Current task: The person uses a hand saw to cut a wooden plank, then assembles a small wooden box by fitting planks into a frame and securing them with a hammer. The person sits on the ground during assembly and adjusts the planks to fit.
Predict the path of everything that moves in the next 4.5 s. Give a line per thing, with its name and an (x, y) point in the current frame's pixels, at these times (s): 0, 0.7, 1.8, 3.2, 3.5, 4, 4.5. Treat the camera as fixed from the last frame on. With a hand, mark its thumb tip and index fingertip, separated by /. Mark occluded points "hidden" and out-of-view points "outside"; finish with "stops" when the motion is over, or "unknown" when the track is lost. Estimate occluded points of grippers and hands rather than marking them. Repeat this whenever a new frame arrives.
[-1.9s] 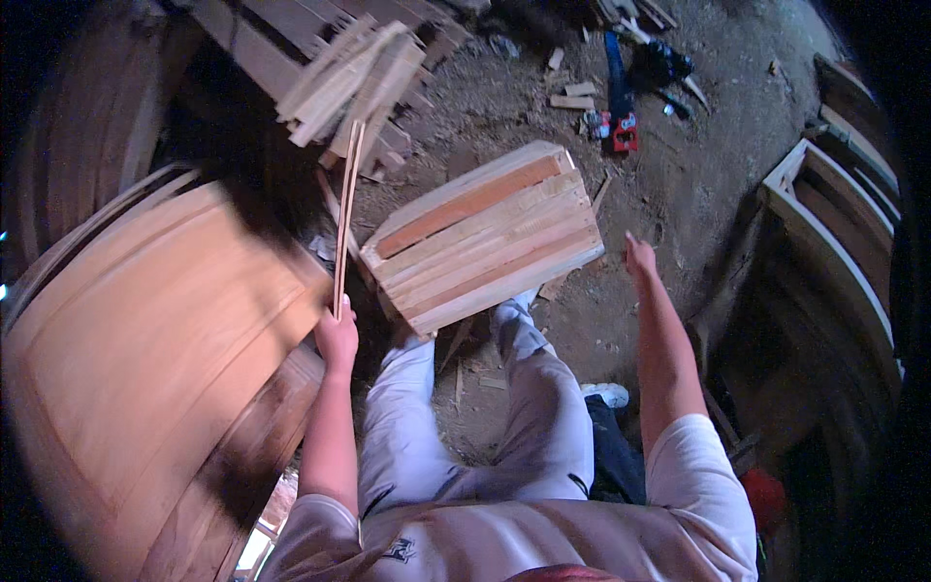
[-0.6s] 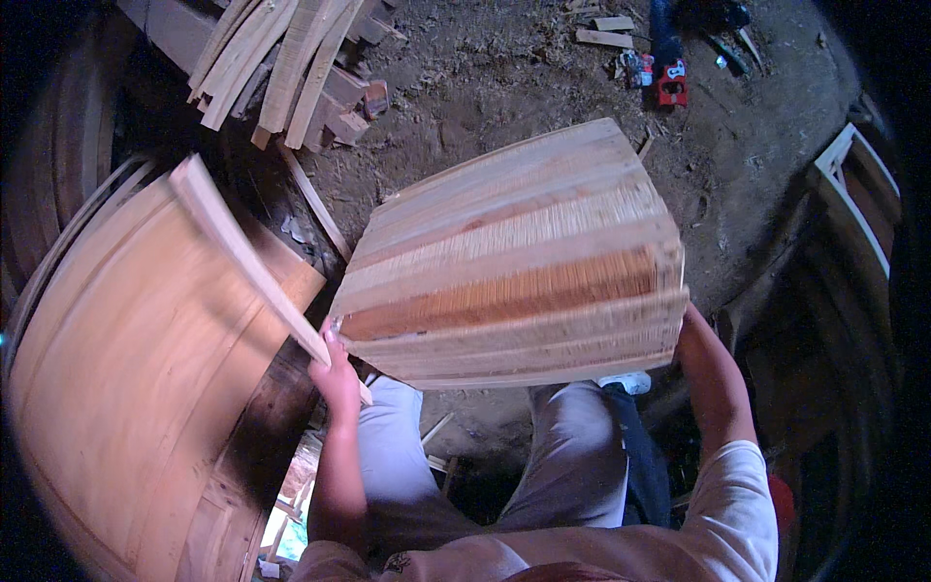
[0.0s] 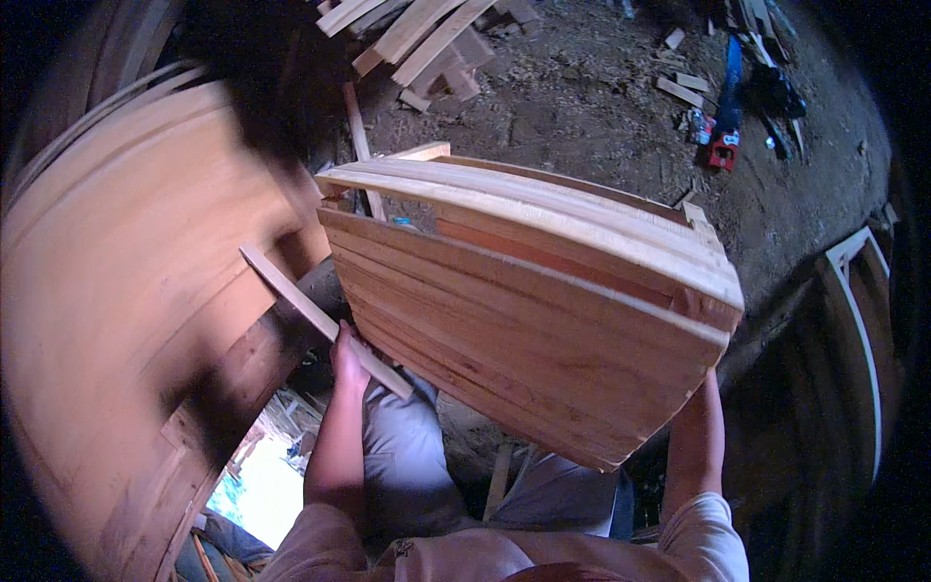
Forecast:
slatted wooden box frame: (527, 298) (520, 240) hidden (531, 229) stops
thin wooden slat: (323, 320) (355, 292) hidden hidden hidden (456, 412) (460, 388)
green-handled claw hammer: (778, 134) (778, 134) (778, 134) hidden (766, 147) (762, 177) (681, 327)
left hand: (343, 320)/(356, 324) (380, 283)/(393, 277) (395, 228)/(404, 229) (479, 322)/(479, 335) (473, 344)/(474, 358) (463, 383)/(467, 398) (443, 417)/(434, 420)
right hand: (693, 344)/(690, 340) (731, 277)/(735, 267) unknown

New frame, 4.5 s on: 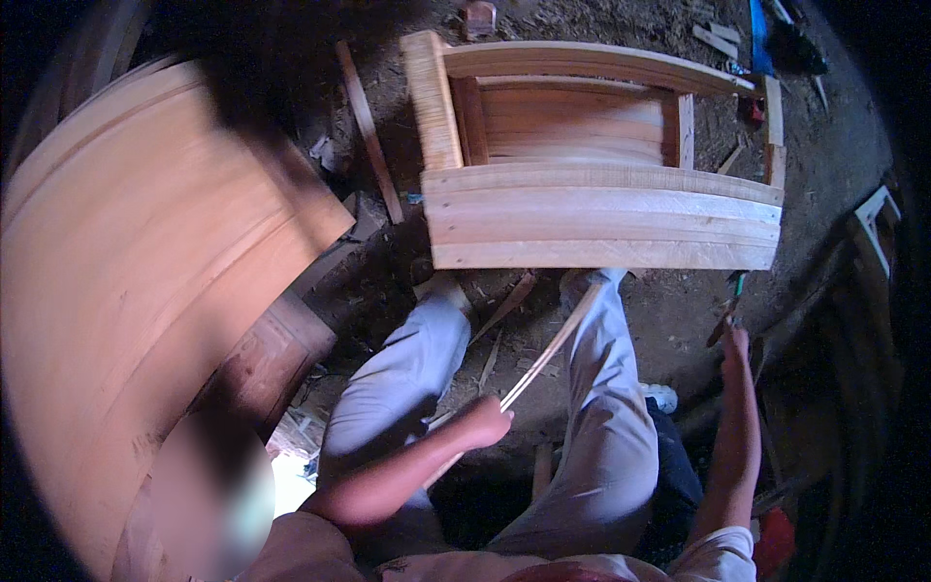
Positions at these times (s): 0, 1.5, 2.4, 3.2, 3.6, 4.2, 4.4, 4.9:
thin wooden slat: (527, 378) (472, 299) (479, 281) (476, 294) (469, 295) (466, 299) (463, 300) (459, 291)
green-handled claw hammer: (736, 295) (525, 279) (648, 306) (613, 292) (544, 263) (542, 269) (545, 263) (537, 273)
left hand: (509, 415)/(496, 421) (489, 344)/(494, 327) (500, 326)/(500, 313) (498, 350)/(497, 336) (488, 345)/(488, 332) (487, 353)/(493, 335) (484, 353)/(490, 336) (480, 335)/(482, 324)
right hand: (722, 316)/(723, 331) (576, 317)/(580, 293) (595, 357)/(612, 336) (588, 350)/(602, 325) (584, 313)/(589, 289) (577, 312)/(582, 290) (584, 315)/(592, 294) (579, 310)/(584, 288)

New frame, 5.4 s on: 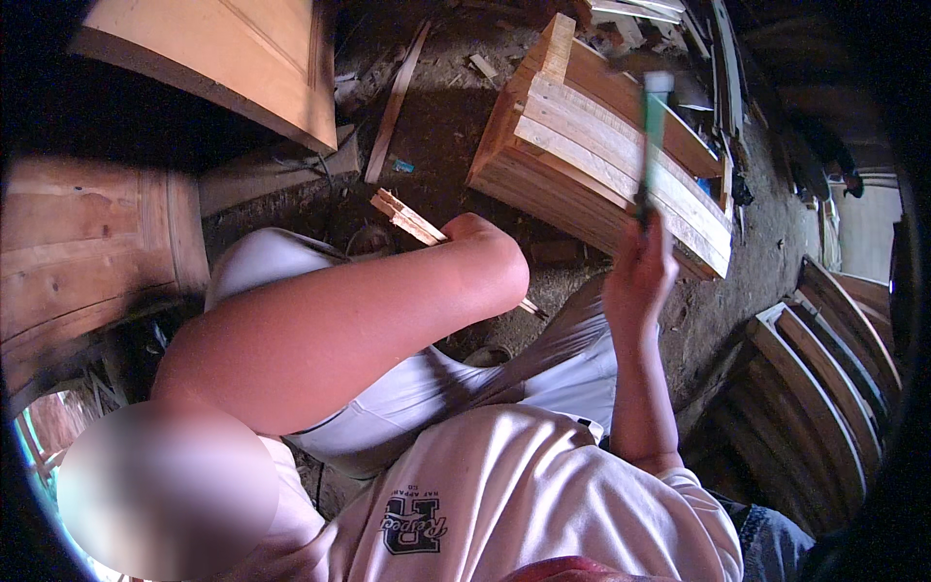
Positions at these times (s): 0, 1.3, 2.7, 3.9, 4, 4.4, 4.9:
thin wooden slat: (436, 239) (442, 238) (667, 131) (653, 157) (656, 157) (656, 151) (684, 146)
green-handled claw hammer: (652, 153) (581, 195) (587, 352) (655, 335) (655, 335) (655, 335) hidden
left hand: (449, 295)/(453, 286) (437, 264)/(429, 256) (653, 29)/(623, 5) (620, 135)/(616, 118) (617, 135)/(617, 116) (616, 124)/(617, 104) (650, 143)/(655, 122)
right hand: (631, 223)/(642, 200) (579, 262)/(589, 251) (565, 368)/(575, 370) (718, 224)/(716, 215) stops

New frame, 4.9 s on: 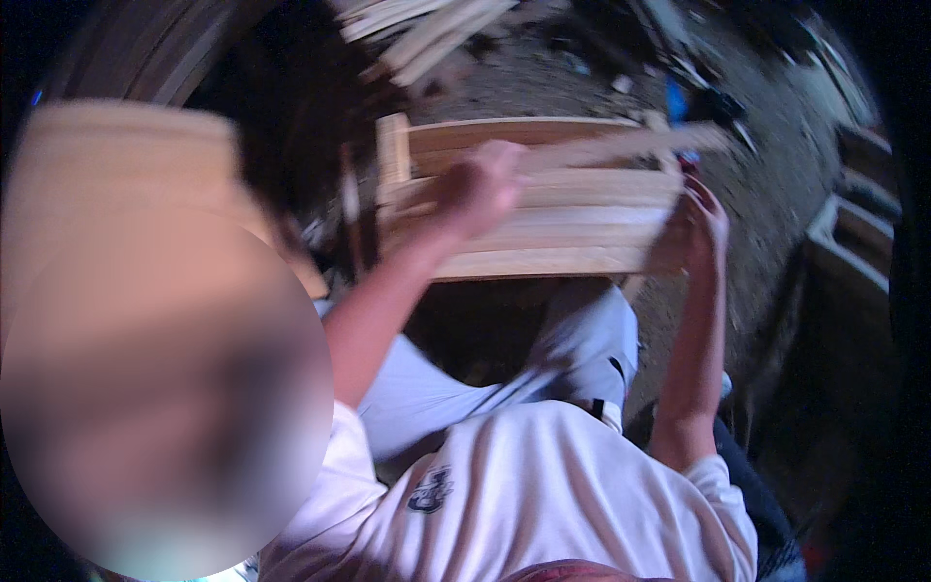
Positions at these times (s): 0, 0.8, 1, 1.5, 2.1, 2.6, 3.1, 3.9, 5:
thin wooden slat: (567, 153) (527, 121) (540, 137) (549, 162) (550, 173) (550, 168) (533, 166) stops
left hand: (526, 180)/(522, 153) (497, 141)/(491, 114) (499, 156)/(500, 128) (492, 168)/(493, 151) (488, 177)/(490, 158) (475, 163)/(481, 141) (383, 183)/(360, 205) (398, 184)/(376, 193) (394, 183)/(370, 191)
right hand: (685, 191)/(686, 177) (712, 154)/(712, 146) (701, 155)/(692, 153) (677, 172)/(679, 171) (677, 179)/(674, 182) (680, 179)/(677, 182) (685, 173)/(682, 175) (681, 171)/(680, 171) (679, 168)/(680, 172)

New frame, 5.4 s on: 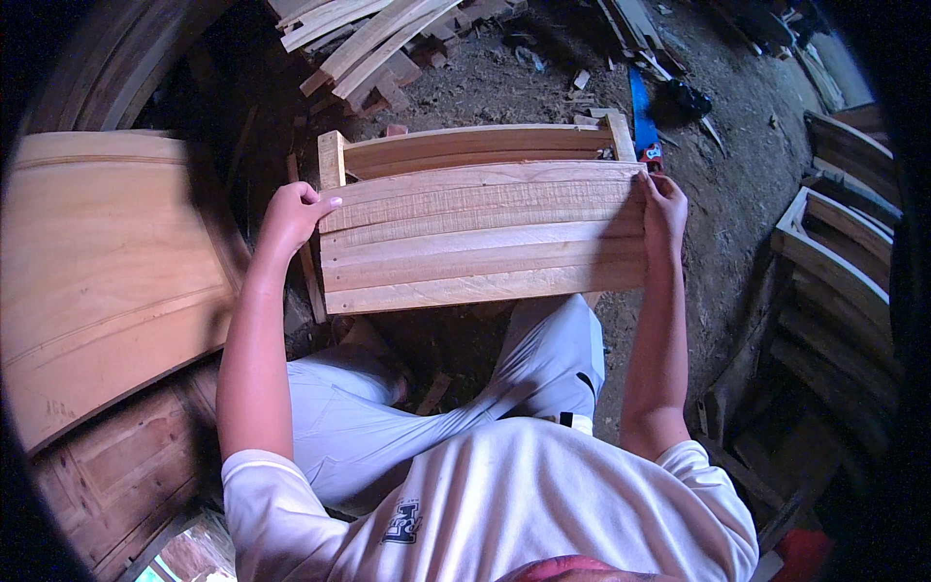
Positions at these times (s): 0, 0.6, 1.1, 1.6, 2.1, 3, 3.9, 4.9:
thin wooden slat: (483, 175) (483, 174) (481, 175) (477, 63) (465, 119) (476, 140) (475, 137) (476, 132)
left hand: (339, 203)/(313, 214) (339, 203)/(313, 212) (336, 203)/(312, 213) (216, 133)/(226, 117) (299, 157)/(290, 166) (334, 166)/(317, 173) (334, 156)/(312, 166) (322, 161)/(321, 163)
right hand: (640, 173)/(643, 176) (640, 172)/(641, 175) (642, 171)/(643, 172) (723, 145)/(725, 122) (641, 127)/(649, 121) (627, 145)/(636, 154) (623, 145)/(638, 140) (623, 147)/(638, 136)

